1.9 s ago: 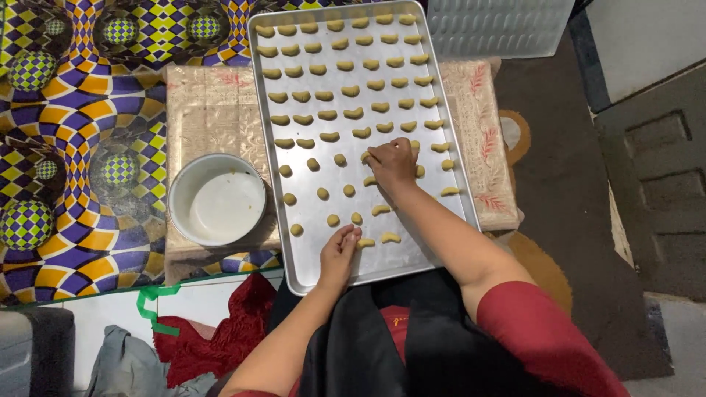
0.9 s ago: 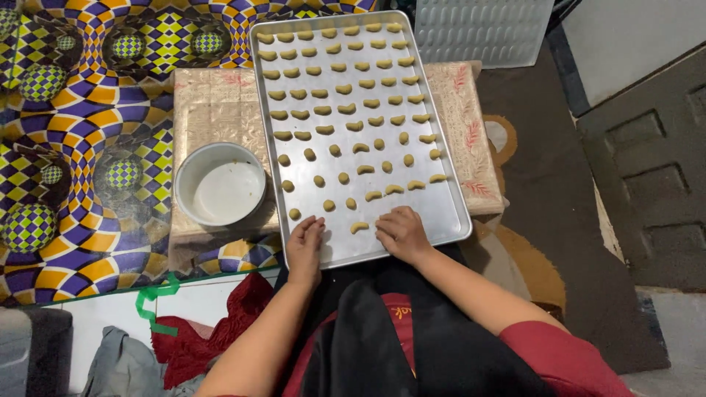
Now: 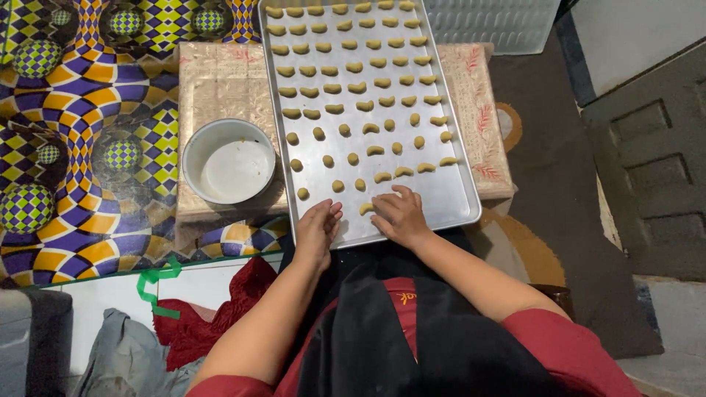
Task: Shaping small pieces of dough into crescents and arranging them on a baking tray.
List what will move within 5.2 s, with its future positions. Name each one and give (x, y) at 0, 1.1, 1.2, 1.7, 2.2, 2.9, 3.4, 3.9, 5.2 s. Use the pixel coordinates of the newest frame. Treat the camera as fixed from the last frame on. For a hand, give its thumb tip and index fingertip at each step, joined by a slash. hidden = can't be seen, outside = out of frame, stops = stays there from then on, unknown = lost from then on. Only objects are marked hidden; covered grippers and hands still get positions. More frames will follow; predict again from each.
small yellow dough piece: (360, 184) (360, 184) (360, 184) (358, 182) (324, 229) hidden hidden hidden hidden
left hand: (326, 204)/(330, 201) (324, 205)/(329, 203) (324, 205)/(329, 203) (323, 202)/(327, 200) (305, 204)/(335, 202) (281, 193)/(325, 191) (286, 196)/(334, 194) (269, 200)/(319, 195) (288, 199)/(353, 198)
right hand: (371, 218)/(372, 203) (367, 216)/(363, 205) (368, 215)/(365, 204) (354, 192)/(354, 182) (319, 234)/(312, 206) (312, 227)/(323, 171) (297, 249)/(309, 182) (303, 287)/(310, 200) (311, 225)/(329, 163)

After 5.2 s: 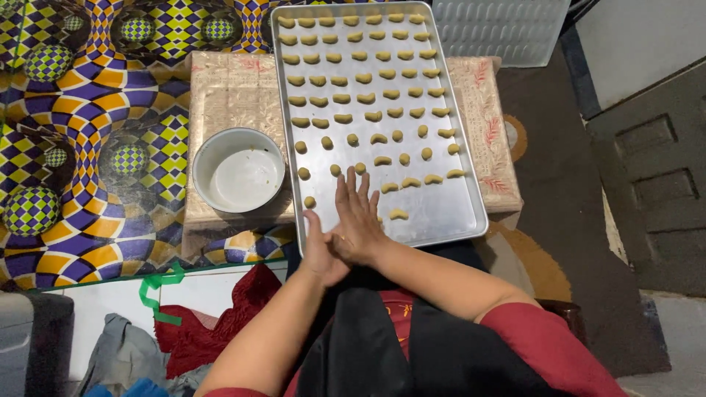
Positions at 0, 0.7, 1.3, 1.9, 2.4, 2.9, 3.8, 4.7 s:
left hand: (297, 209)/(361, 210) (282, 207)/(341, 193) (308, 201)/(345, 187) (286, 209)/(342, 198) (292, 214)/(353, 207) (305, 215)/(357, 211) (306, 202)/(353, 193) (323, 267)/(318, 207)
right hand: (321, 237)/(340, 174) (329, 251)/(328, 203) (325, 247)/(329, 190) (328, 254)/(329, 202) (333, 230)/(344, 179) (325, 233)/(345, 175) (327, 250)/(327, 192) (320, 265)/(330, 194)

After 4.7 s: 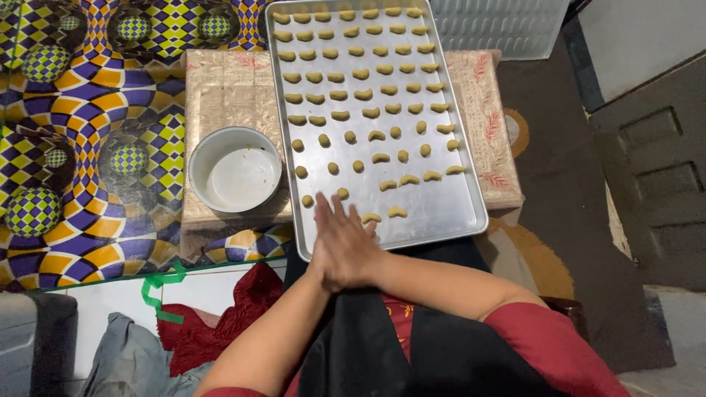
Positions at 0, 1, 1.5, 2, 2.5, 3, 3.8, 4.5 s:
left hand: (319, 268)/(315, 207) (300, 209)/(332, 197) (296, 208)/(352, 204) (296, 210)/(354, 203) (304, 214)/(360, 210) (306, 206)/(364, 204) (299, 217)/(359, 211) (300, 207)/(338, 196)
right hand: (318, 265)/(328, 193) (319, 276)/(321, 213) (322, 246)/(333, 192) (330, 237)/(343, 179) (330, 239)/(343, 181) (314, 258)/(328, 193) (327, 238)/(334, 184) (314, 291)/(321, 244)

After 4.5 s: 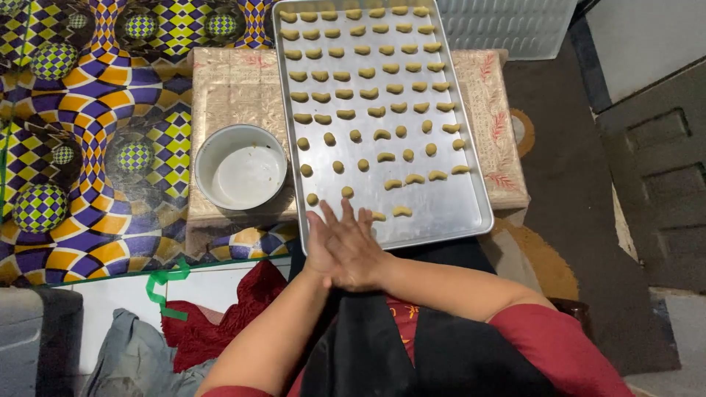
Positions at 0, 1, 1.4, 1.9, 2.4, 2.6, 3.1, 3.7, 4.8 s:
left hand: (304, 206)/(341, 196) (296, 212)/(352, 203) (297, 203)/(349, 194) (299, 222)/(355, 212) (301, 220)/(360, 210) (300, 202)/(353, 191) (303, 214)/(360, 210) (287, 210)/(351, 202) (334, 205)/(337, 206)
right hand: (318, 290)/(325, 243) (334, 241)/(329, 202) (314, 276)/(323, 208) (342, 242)/(340, 186) (329, 234)/(347, 179) (325, 247)/(331, 194) (326, 243)/(328, 192) (358, 212)/(352, 196) (350, 247)/(351, 240)

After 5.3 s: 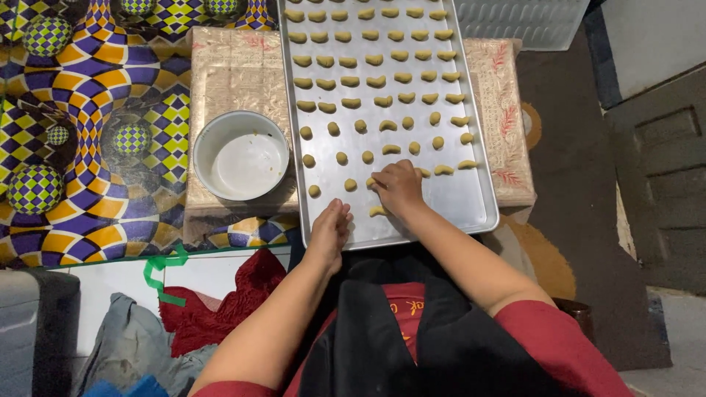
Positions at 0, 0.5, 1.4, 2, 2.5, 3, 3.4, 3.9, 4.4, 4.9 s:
small yellow dough piece: (351, 184) (351, 186) (377, 209) (403, 232) (401, 233) (400, 235) (400, 236) hidden hidden hidden
left hand: (337, 198)/(334, 201) (335, 201)/(336, 204) (305, 198)/(356, 198) (344, 178)/(407, 185) (383, 183)/(433, 189) (354, 178)/(412, 182) (347, 183)/(405, 184) (355, 185)/(408, 188) (344, 187)/(388, 190) (336, 186)/(393, 186)
right hand: (373, 187)/(373, 179) (351, 197)/(349, 179) (340, 225)/(342, 170) (378, 256)/(402, 176) (386, 228)/(421, 161) (378, 276)/(392, 187) (379, 254)/(390, 184) (378, 228)/(393, 164) (363, 273)/(371, 192) (377, 260)/(377, 190)

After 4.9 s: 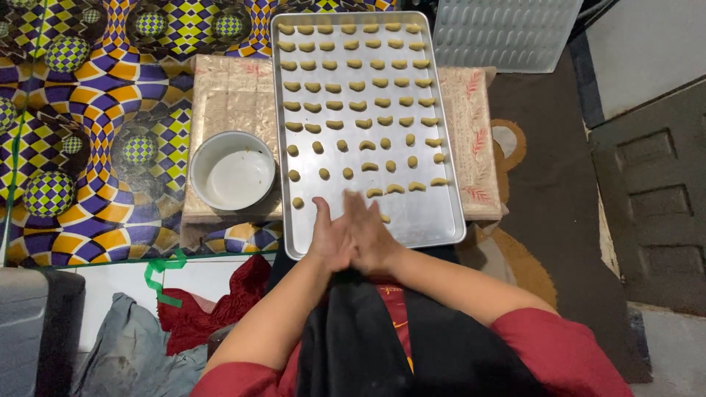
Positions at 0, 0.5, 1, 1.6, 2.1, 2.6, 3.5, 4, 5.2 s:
left hand: (308, 198)/(363, 199) (321, 197)/(377, 205) (313, 185)/(350, 186) (315, 195)/(366, 188) (312, 199)/(360, 193) (308, 201)/(360, 191) (293, 199)/(347, 191) (331, 201)/(341, 202) (279, 206)/(281, 200)
right hand: (342, 268)/(344, 202) (346, 229)/(358, 180) (336, 254)/(336, 201) (346, 220)/(362, 170) (340, 228)/(354, 175) (337, 222)/(361, 163) (341, 237)/(342, 215) (340, 237)/(337, 234) (302, 218)/(298, 203)

